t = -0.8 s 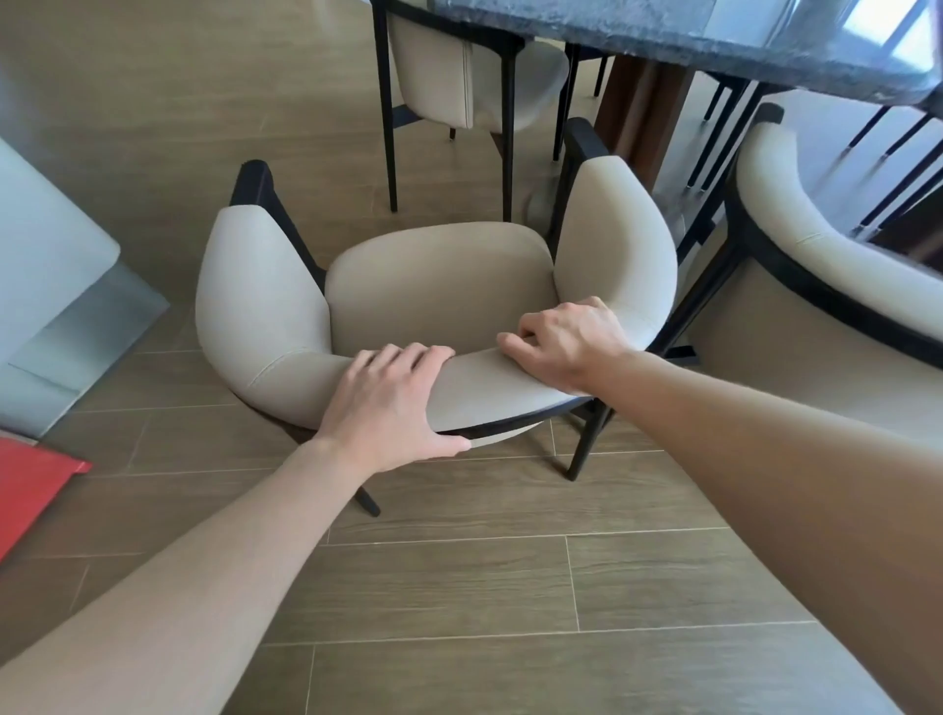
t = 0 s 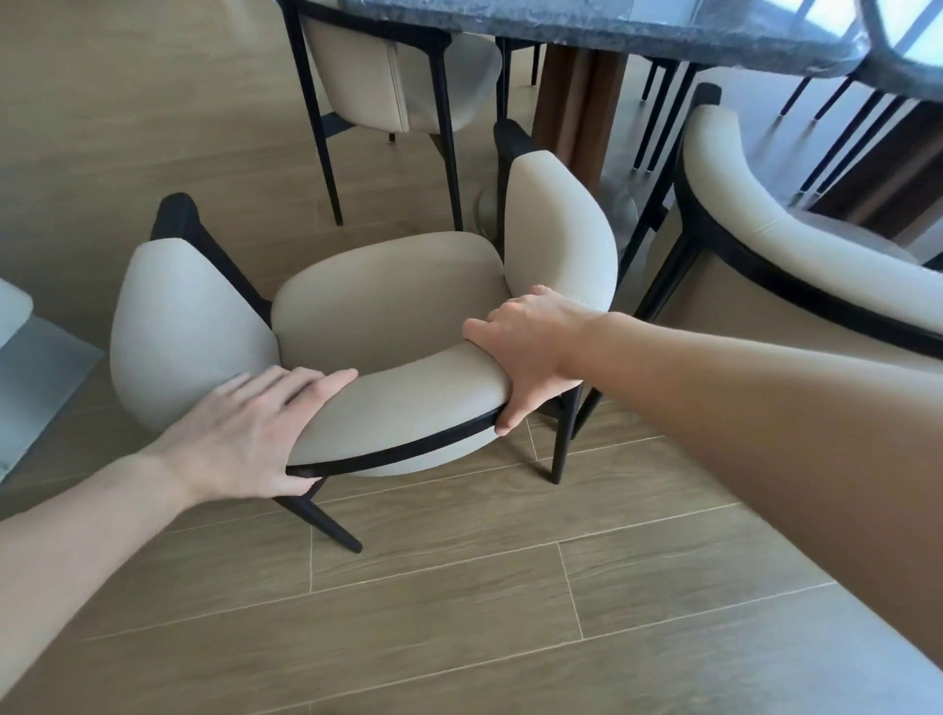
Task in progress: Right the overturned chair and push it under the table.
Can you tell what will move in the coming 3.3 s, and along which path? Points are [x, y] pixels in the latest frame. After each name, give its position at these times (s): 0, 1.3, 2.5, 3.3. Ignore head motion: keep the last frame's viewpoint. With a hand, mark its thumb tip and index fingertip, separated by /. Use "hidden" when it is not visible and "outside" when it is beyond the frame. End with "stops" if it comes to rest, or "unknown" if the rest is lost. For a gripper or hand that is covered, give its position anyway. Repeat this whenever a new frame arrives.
beige upholstered armchair with black frame: [380, 332] [390, 179] [418, 136] [419, 133]
left hand: [301, 496]/[335, 375] [277, 277]/[346, 211] [322, 211]/[387, 160] [348, 200]/[386, 174]
right hand: [498, 438]/[493, 353] [431, 282]/[467, 229] [442, 223]/[483, 187] [446, 224]/[485, 192]

